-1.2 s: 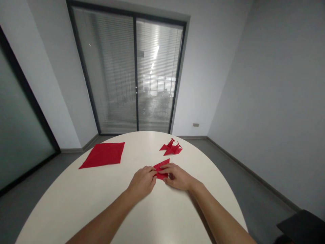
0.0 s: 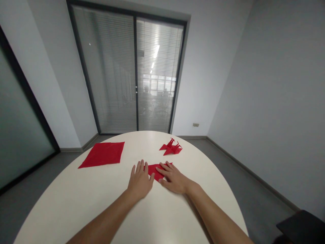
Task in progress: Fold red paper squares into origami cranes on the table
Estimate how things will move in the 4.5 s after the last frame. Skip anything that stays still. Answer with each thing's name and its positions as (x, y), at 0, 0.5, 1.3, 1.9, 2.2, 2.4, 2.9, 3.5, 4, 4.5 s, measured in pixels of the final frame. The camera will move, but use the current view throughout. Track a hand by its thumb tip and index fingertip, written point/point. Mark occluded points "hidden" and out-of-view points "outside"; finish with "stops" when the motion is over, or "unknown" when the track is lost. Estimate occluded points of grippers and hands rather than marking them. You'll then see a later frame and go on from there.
partly folded red origami paper: (155, 171) (156, 171) (158, 181) (156, 181) (156, 180) (156, 179) (155, 177) (155, 178) (156, 177) (155, 174)
left hand: (153, 173)/(147, 163) (154, 174)/(154, 166) (150, 179)/(160, 176) (159, 189)/(162, 179) (157, 187)/(162, 175) (155, 185)/(162, 174) (155, 181)/(161, 172) (157, 180)/(159, 175) (155, 173)/(156, 175) (150, 165)/(153, 164)
right hand: (159, 181)/(156, 168) (158, 181)/(157, 166) (167, 177)/(159, 174) (165, 176)/(161, 173) (165, 173)/(162, 174) (165, 173)/(162, 173) (163, 175)/(162, 174) (161, 174)/(160, 175) (161, 173)/(158, 169) (160, 169)/(167, 151)

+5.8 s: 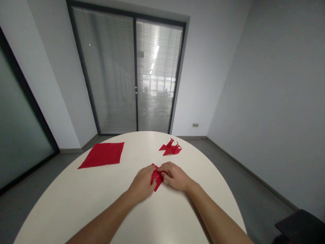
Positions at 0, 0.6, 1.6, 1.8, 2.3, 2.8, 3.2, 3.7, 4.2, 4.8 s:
right hand: (164, 175)/(155, 173) (164, 169)/(159, 165) (165, 176)/(162, 165) (167, 173)/(162, 162) (162, 179)/(160, 166) (165, 172)/(161, 167) (159, 183)/(156, 170) (160, 175)/(158, 174) (164, 171)/(160, 172) (166, 172)/(161, 171)

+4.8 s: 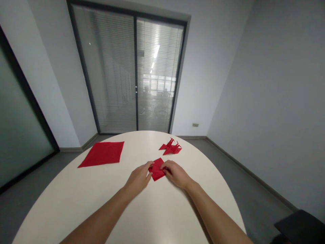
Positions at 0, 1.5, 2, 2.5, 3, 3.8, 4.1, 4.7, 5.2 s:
left hand: (150, 173)/(155, 165) (154, 175)/(157, 169) (154, 176)/(158, 169) (155, 176)/(159, 169) (156, 179)/(161, 173) (153, 178)/(160, 171) (153, 180)/(159, 172) (153, 177)/(160, 172) (153, 180)/(160, 170)
right hand: (166, 171)/(160, 170) (170, 178)/(159, 172) (166, 174)/(161, 172) (164, 170)/(160, 165) (163, 170)/(160, 168) (156, 182)/(160, 168) (163, 172)/(163, 167) (159, 178)/(160, 164) (164, 170)/(164, 162)

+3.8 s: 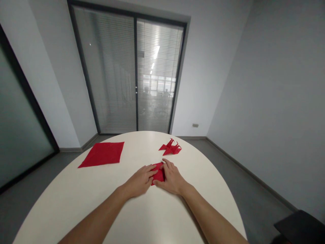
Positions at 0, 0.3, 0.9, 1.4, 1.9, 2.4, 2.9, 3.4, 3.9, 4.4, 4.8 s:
left hand: (153, 178)/(160, 172) (153, 180)/(159, 173) (152, 177)/(159, 173) (153, 180)/(160, 171) (154, 180)/(159, 170) (155, 180)/(160, 172) (154, 181)/(160, 170) (156, 180)/(159, 165) (152, 172)/(153, 158) (149, 170)/(151, 167) (148, 167)/(150, 168)
right hand: (155, 182)/(160, 169) (163, 172)/(163, 168) (159, 179)/(160, 164) (164, 171)/(164, 162) (161, 172)/(158, 169) (158, 173)/(157, 165) (160, 171)/(159, 167) (161, 172)/(158, 164) (165, 172)/(160, 173) (165, 167)/(164, 168) (164, 171)/(162, 167)

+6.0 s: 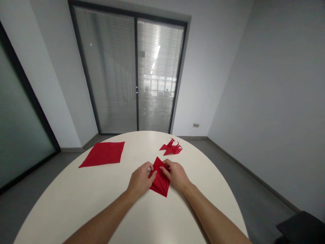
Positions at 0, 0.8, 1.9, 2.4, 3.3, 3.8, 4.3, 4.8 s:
partly folded red origami paper: (159, 178) (159, 179) (156, 182) (156, 182) (151, 174) (154, 171) (157, 167) (158, 166)
left hand: (153, 171)/(152, 172) (152, 172)/(155, 168) (149, 171)/(151, 162) (150, 172)/(153, 166) (145, 169)/(143, 160) (149, 171)/(153, 168) (149, 173)/(154, 169) (148, 164)/(151, 161)
right hand: (162, 167)/(161, 167) (163, 169)/(162, 165) (159, 179)/(155, 178) (156, 179)/(151, 172) (153, 185)/(152, 170) (160, 180)/(154, 176) (163, 168)/(164, 172) (163, 165)/(162, 164)

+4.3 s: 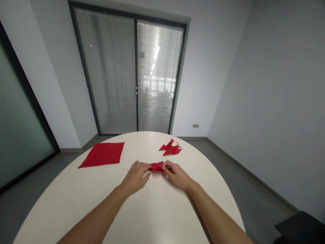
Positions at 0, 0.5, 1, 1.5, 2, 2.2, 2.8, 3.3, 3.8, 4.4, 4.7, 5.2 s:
partly folded red origami paper: (156, 167) (158, 166) (158, 173) (159, 175) (156, 174) (156, 176) (157, 174) (157, 170) stops
left hand: (148, 173)/(153, 168) (148, 164)/(150, 161) (148, 165)/(147, 161) (153, 174)/(157, 170) (151, 173)/(157, 170) (153, 174)/(158, 170) (151, 179)/(158, 175) (152, 179)/(155, 177) (153, 174)/(154, 176) (152, 175)/(156, 176) (154, 175)/(155, 176) (154, 179)/(155, 171)
right hand: (163, 168)/(163, 172) (163, 165)/(161, 163) (163, 167)/(164, 168) (164, 170)/(163, 164) (161, 175)/(156, 167) (162, 176)/(156, 165) (161, 176)/(156, 169) (162, 175)/(161, 178) (163, 174)/(160, 174) (164, 175)/(158, 176) (162, 177)/(158, 176) (168, 172)/(161, 167)

